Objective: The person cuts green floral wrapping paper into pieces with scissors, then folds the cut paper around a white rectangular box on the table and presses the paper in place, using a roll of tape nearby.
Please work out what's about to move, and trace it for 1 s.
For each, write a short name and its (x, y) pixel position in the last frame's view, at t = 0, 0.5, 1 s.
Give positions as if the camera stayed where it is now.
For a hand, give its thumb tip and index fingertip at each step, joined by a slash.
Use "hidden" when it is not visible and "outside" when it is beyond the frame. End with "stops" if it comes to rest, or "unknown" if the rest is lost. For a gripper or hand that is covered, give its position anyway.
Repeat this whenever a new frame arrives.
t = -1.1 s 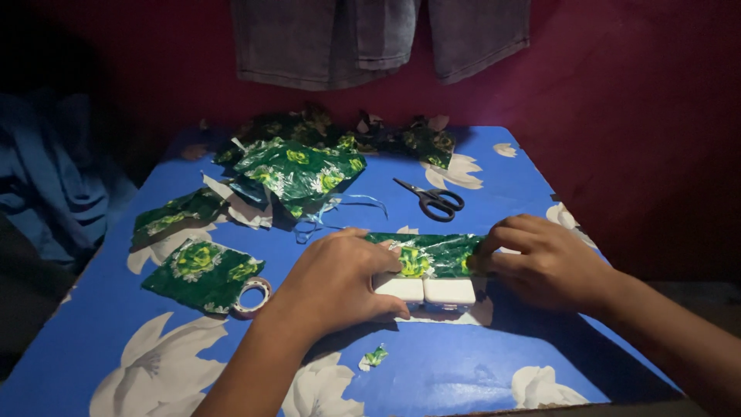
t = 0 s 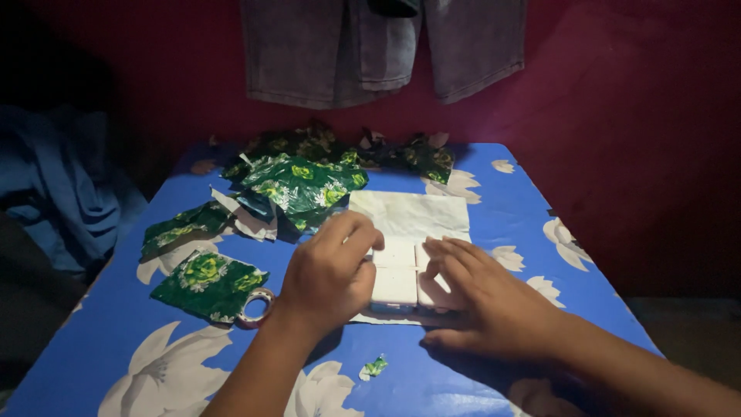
white rectangular box: (415, 276) (414, 230) (410, 246)
green floral wrapping sheet with white underside: (410, 246) (414, 272) (413, 279)
left hand: (358, 263)/(373, 246) (357, 293)/(359, 207) (364, 319)/(386, 250)
right hand: (432, 340)/(426, 260) (426, 275)/(422, 222) (424, 290)/(415, 237)

